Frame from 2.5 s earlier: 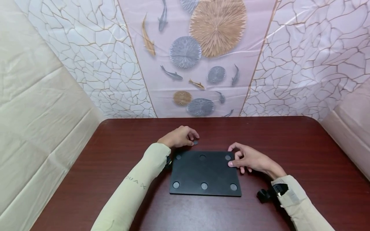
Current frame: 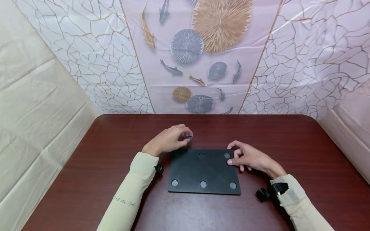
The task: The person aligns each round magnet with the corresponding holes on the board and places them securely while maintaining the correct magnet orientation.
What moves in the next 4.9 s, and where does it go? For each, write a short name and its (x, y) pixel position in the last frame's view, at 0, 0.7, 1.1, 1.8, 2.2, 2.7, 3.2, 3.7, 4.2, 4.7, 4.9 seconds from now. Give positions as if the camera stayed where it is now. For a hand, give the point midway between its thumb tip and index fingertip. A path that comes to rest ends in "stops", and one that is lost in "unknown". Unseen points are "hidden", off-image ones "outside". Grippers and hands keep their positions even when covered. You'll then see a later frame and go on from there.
small round gray magnet: (190, 138) (193, 141) (193, 142) (195, 149) (199, 153) (202, 153) stops
left hand: (194, 139) (197, 142) (197, 143) (199, 150) (202, 153) (205, 154) (206, 155) (207, 154) (204, 155) (193, 146) (188, 145)

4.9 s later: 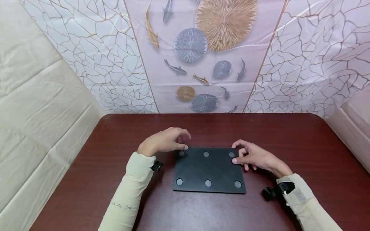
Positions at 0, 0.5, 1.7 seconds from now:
left hand: (192, 144) (183, 154) (184, 142)
right hand: (236, 155) (235, 155) (239, 146)

